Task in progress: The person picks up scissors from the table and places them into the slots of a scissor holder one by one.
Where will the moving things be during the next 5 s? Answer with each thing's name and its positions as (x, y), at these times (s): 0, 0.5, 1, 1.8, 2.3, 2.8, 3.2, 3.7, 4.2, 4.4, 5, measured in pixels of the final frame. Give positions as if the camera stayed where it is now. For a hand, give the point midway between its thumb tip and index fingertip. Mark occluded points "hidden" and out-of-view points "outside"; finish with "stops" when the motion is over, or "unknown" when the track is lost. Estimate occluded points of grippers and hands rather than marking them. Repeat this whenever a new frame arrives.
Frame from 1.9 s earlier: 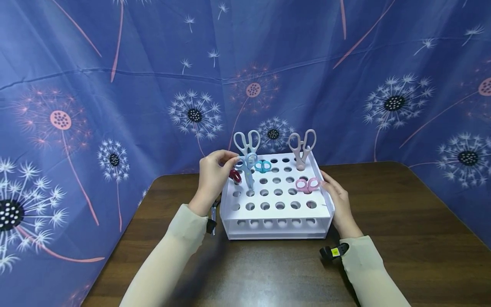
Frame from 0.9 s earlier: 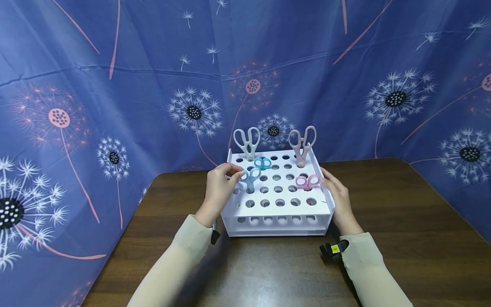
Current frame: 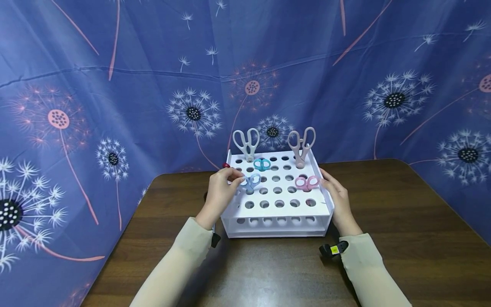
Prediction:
left hand: (247, 179) (248, 182) (247, 183) (247, 186) (239, 186) (225, 190) (217, 196) (215, 200) stops

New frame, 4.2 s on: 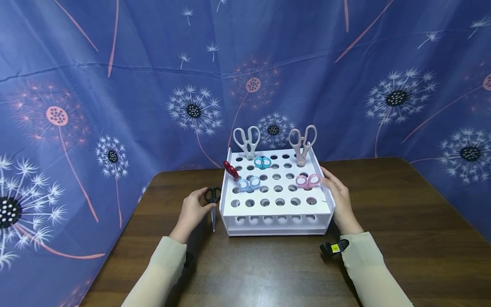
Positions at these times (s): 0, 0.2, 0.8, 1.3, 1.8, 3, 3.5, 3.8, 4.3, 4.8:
black-handled scissors: (213, 206) (214, 206) (216, 206) (213, 206) (214, 205) (214, 202) (213, 201) (212, 198) (212, 189) (210, 184)
left hand: (214, 197) (215, 199) (212, 198) (212, 202) (213, 201) (212, 196) (209, 191) (208, 187) (205, 177) (205, 172)

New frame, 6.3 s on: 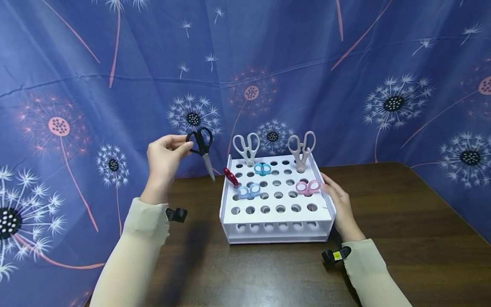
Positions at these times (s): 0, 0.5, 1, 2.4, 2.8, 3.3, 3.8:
black-handled scissors: (204, 153) (215, 148) (226, 152) (244, 161) (249, 164) (253, 167) (257, 169)
left hand: (194, 140) (203, 134) (213, 137) (231, 149) (235, 153) (240, 157) (243, 159)

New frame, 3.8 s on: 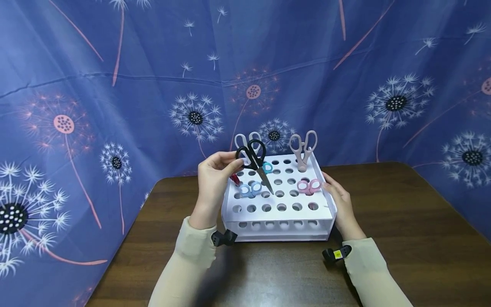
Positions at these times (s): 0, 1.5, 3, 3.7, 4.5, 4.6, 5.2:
black-handled scissors: (259, 168) (277, 188) (283, 200) stops
left hand: (245, 158) (270, 178) (278, 194) (276, 195) (274, 195) (274, 195) (264, 195)

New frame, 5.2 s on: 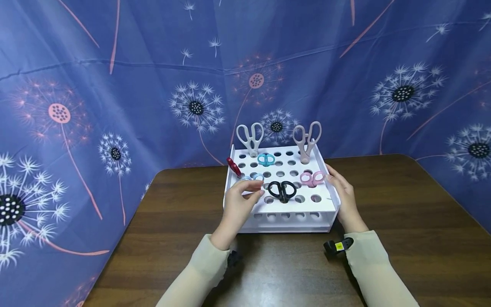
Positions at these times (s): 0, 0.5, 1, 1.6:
left hand: (267, 188) (233, 178) (226, 178) unknown

